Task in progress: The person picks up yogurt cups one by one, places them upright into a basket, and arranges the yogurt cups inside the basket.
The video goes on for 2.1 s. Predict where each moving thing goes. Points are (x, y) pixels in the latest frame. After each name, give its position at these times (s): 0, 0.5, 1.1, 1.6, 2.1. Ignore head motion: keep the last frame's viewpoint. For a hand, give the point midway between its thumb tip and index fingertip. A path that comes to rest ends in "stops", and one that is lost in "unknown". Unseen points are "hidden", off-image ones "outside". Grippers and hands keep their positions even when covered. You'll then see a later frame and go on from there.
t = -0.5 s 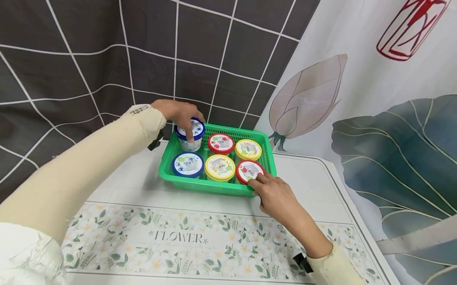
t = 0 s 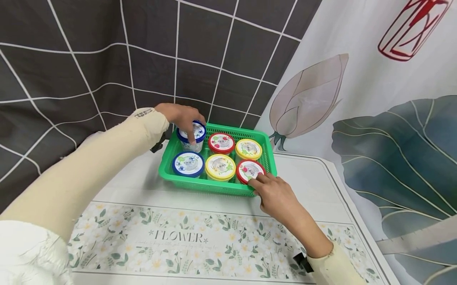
left hand: (203, 133) (204, 137) (205, 140) stops

